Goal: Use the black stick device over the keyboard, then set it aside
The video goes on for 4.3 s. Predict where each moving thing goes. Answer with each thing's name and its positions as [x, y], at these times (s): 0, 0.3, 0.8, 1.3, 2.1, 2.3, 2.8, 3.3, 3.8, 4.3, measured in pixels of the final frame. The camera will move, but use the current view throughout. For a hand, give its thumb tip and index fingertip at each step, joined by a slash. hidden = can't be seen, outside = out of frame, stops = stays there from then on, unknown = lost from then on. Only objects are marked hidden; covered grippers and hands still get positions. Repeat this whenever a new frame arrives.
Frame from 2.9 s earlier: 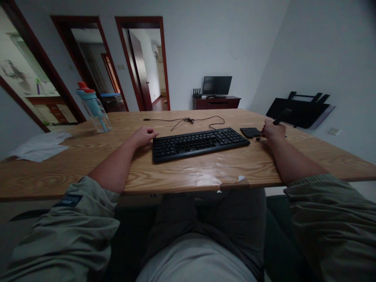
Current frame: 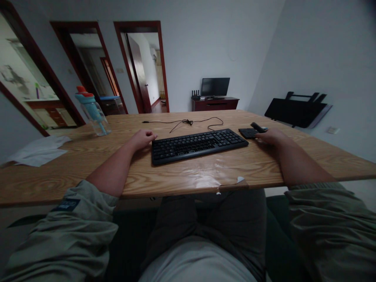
black stick-shaped keycap puller: [259, 128] [259, 128] [260, 128] [265, 120] [190, 124] [188, 127] stops
left hand: [158, 137]/[153, 141] [158, 136]/[154, 141] [158, 137]/[153, 141] [160, 137]/[158, 141] [168, 139]/[168, 139] [172, 144]/[172, 144] [169, 146]/[172, 144] [171, 147]/[171, 145] [171, 147]/[172, 145] [170, 147]/[174, 147]

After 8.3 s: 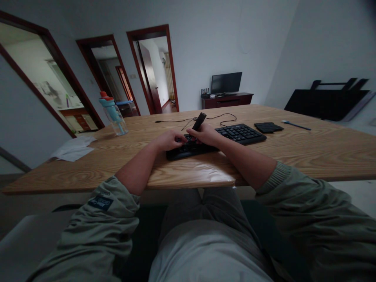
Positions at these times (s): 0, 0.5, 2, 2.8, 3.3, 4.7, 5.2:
black stick-shaped keycap puller: [199, 122] [196, 124] [188, 121] [183, 120] [180, 119] hidden [311, 107]
left hand: [182, 144]/[188, 145] [183, 145]/[187, 146] [173, 132]/[170, 135] [177, 135]/[175, 139] [175, 135]/[175, 138] [172, 134]/[170, 137] [172, 134]/[169, 137]
right hand: [187, 131]/[193, 136] [186, 133]/[193, 139] [181, 128]/[182, 131] [175, 124]/[177, 132] [174, 123]/[177, 131] unknown

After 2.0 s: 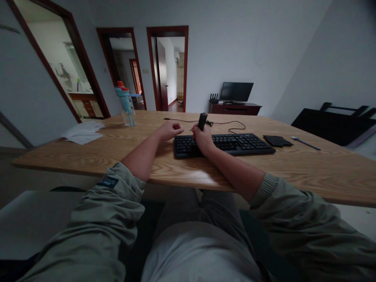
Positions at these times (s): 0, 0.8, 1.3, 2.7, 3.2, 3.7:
black stick-shaped keycap puller: [201, 122] [196, 120] [192, 119] hidden [325, 127] [322, 126]
right hand: [193, 128]/[193, 131] [187, 123]/[188, 131] [186, 122]/[187, 130] unknown

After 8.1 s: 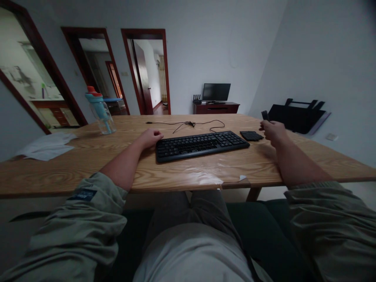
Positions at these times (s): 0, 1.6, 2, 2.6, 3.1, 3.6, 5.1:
black stick-shaped keycap puller: hidden [169, 130] [186, 123] [184, 125] [185, 125] [184, 125] [187, 130]
left hand: [164, 136]/[161, 140] [162, 136]/[162, 136] [167, 136]/[167, 137] [173, 146]/[172, 145] [172, 144]/[171, 143] [171, 144]/[171, 143] [171, 150]/[172, 149]

